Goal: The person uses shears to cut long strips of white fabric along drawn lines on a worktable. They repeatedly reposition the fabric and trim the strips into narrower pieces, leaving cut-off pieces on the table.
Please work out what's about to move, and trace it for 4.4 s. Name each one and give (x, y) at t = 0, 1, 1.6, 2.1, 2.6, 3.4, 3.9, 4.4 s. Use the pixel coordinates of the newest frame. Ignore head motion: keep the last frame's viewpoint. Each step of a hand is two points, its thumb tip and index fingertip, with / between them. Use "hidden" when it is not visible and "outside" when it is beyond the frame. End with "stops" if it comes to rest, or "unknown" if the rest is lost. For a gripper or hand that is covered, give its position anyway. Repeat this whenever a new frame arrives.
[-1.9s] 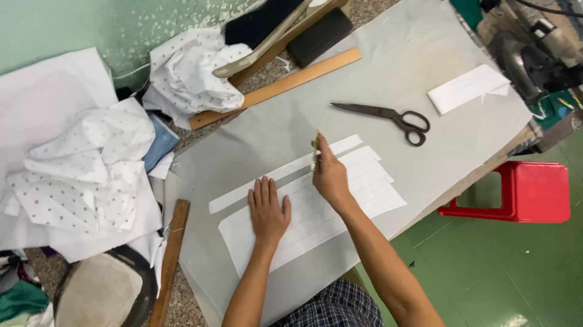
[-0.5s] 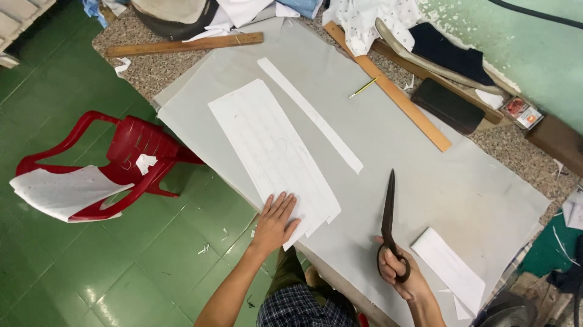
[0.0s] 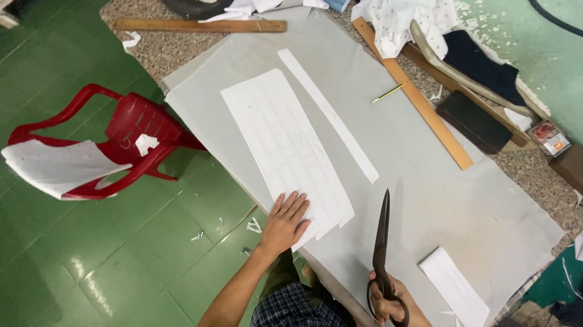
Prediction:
large dark tailor's shears: (380, 265) (341, 258) (341, 255) (344, 256) (348, 253) (335, 232) (327, 215) (325, 209)
left hand: (310, 220)/(309, 201) (307, 204)/(297, 183) (307, 204)/(297, 183) (307, 204)/(298, 183) (299, 195)/(289, 175) (296, 188)/(288, 169) stops
right hand: (372, 300)/(368, 280) (344, 294)/(339, 291) (343, 287)/(342, 289) (348, 289)/(347, 290) (356, 285)/(353, 286) (340, 262)/(342, 267) (333, 244)/(334, 248) (329, 240)/(335, 246)

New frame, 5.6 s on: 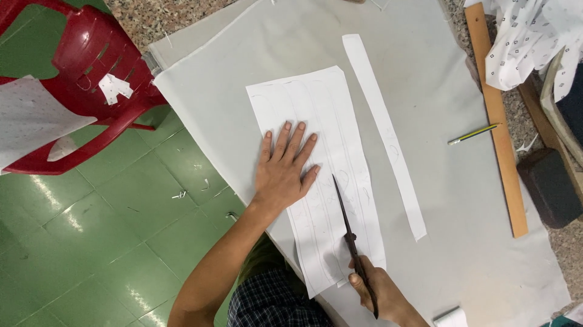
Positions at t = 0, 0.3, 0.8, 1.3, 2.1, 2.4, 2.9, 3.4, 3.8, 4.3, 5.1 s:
large dark tailor's shears: (350, 238) (350, 228) (346, 213) (341, 194) (339, 189) (333, 167) (332, 159) (343, 156) (378, 266) outside (338, 308)
white fabric panel with drawn lines: (320, 180) (320, 180) (320, 180) (320, 180) (320, 180) (320, 180) (320, 180) (301, 174) (295, 155) (300, 174) (300, 174)
left hand: (319, 167)/(315, 133) (317, 165)/(315, 133) (315, 164)/(314, 132) (304, 127)/(308, 97) (304, 129)/(304, 96) (303, 128)/(299, 92) (304, 129)/(298, 92) (302, 113)/(295, 76) (336, 218)/(331, 180) (325, 276)/(326, 245) (319, 256)/(308, 222)
right hand: (351, 276)/(349, 273) (354, 265)/(347, 258) (346, 248)/(343, 247) (342, 229)/(337, 227) (340, 221)/(338, 225) (332, 199)/(329, 201) (331, 191)/(332, 198) (337, 195)/(339, 194) (374, 311)/(368, 298) outside outside/(329, 320)

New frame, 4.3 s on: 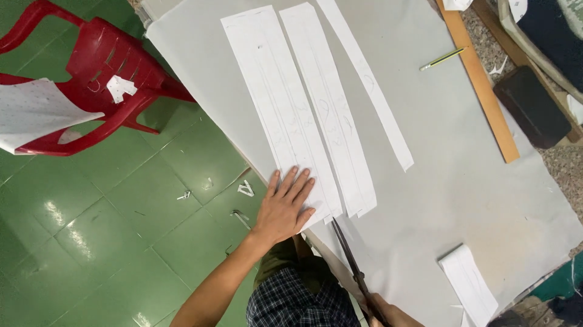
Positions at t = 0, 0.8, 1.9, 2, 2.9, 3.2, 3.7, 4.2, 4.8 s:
large dark tailor's shears: (359, 276) (336, 253) (341, 253) (343, 255) (334, 230) (331, 213) (328, 204) (321, 184) (319, 181)
left hand: (315, 209)/(314, 178) (308, 190)/(294, 157) (309, 189)/(295, 157) (307, 188)/(295, 158) (304, 187)/(295, 158) (303, 187)/(293, 157) (301, 187)/(292, 157) (290, 165)/(279, 135) (280, 114)/(272, 83)
right hand: (370, 314)/(356, 297) (332, 287)/(329, 270) (340, 285)/(335, 290) (347, 290)/(341, 280) (334, 262)/(334, 265) (332, 248)/(330, 244) (326, 236)/(328, 239) (321, 215)/(321, 217) (319, 208)/(320, 215)

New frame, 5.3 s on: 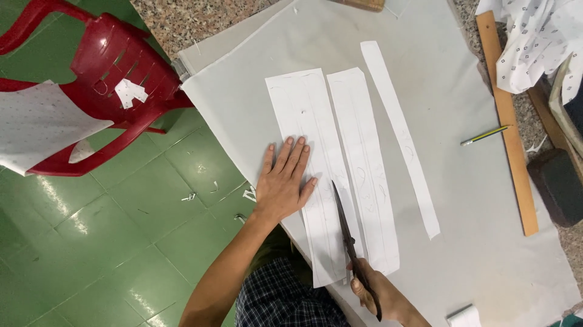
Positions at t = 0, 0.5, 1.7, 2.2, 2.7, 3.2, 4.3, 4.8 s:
large dark tailor's shears: (349, 243) (344, 224) (338, 200) (336, 195) (330, 172) (330, 173) (336, 219) (398, 272)
white fabric panel with drawn lines: (317, 177) (317, 177) (317, 177) (317, 177) (317, 177) (317, 177) (293, 145) (294, 154)
narrow curved white strip: (404, 139) (404, 139) (404, 139) (404, 139) (404, 139) (404, 139) (404, 139) (420, 158)
wide white fabric strip: (367, 172) (367, 172) (367, 172) (367, 172) (367, 172) (367, 172) (367, 172) (412, 185)
narrow white fabric strip: hidden hidden hidden hidden hidden hidden (334, 171) (401, 187)
left hand: (317, 178)/(309, 144) (315, 177)/(306, 144) (304, 126)/(301, 94) (303, 124)/(302, 91) (302, 123)/(297, 90) (300, 122)/(296, 90) (290, 77)/(262, 30) (325, 212)/(314, 178)
right hand: (353, 280)/(345, 272) (345, 261)/(341, 258) (339, 235)/(333, 232) (335, 227)/(335, 232) (330, 205)/(327, 206) (332, 204)/(328, 210) (329, 255)/(335, 251) (382, 299)/(378, 305)

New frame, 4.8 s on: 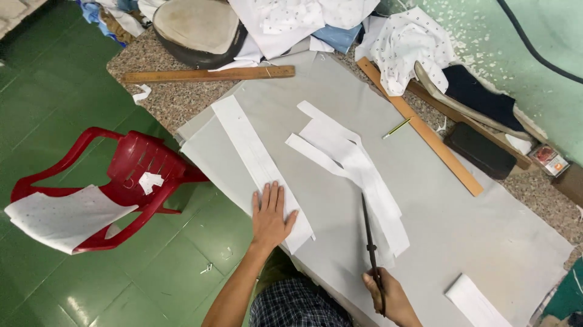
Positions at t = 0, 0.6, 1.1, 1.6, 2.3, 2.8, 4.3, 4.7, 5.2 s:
large dark tailor's shears: (372, 248) (355, 310) (330, 279) (329, 276) (333, 276) (331, 269) (331, 274) (334, 280) (332, 280)
white fabric panel with drawn lines: (262, 173) (296, 195) stops
narrow curved white strip: (362, 156) (359, 142) stops
wide white fabric strip: (362, 177) (362, 165) stops
left hand: (296, 210)/(282, 187) (305, 224)/(291, 201) (295, 228)/(282, 208) (295, 229)/(281, 208) (294, 228)/(281, 208) (294, 229)/(282, 208) (292, 217)/(285, 193) (199, 162)/(161, 165) (298, 218)/(289, 196)
right hand: (364, 274)/(367, 284) outside/(357, 315) (338, 300)/(328, 308) (332, 304)/(336, 315) (335, 304)/(339, 307) (335, 298)/(337, 298) (334, 301)/(334, 307) (338, 307)/(338, 314) (333, 310)/(330, 305)

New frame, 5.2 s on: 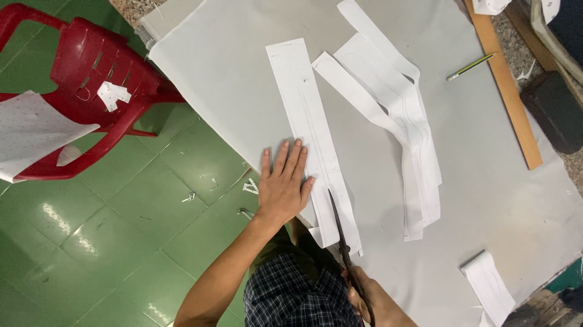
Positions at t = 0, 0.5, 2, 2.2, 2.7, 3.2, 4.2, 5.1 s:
large dark tailor's shears: (344, 250) (343, 244) (332, 197) (331, 193) (326, 176) (325, 167) (319, 145) (341, 139)
left hand: (314, 177)/(306, 147) (314, 177)/(305, 146) (295, 119)/(289, 87) (295, 119)/(289, 87) (290, 95)/(284, 64) (288, 95)/(284, 64) (287, 95)/(283, 64) (311, 124)/(300, 79)
right hand: (346, 288)/(336, 274) (340, 278)/(331, 273) (330, 231)/(329, 231) (330, 225)/(328, 228) (326, 207)/(325, 211) (321, 197)/(323, 201) (314, 173)/(320, 181) (330, 174)/(335, 172)

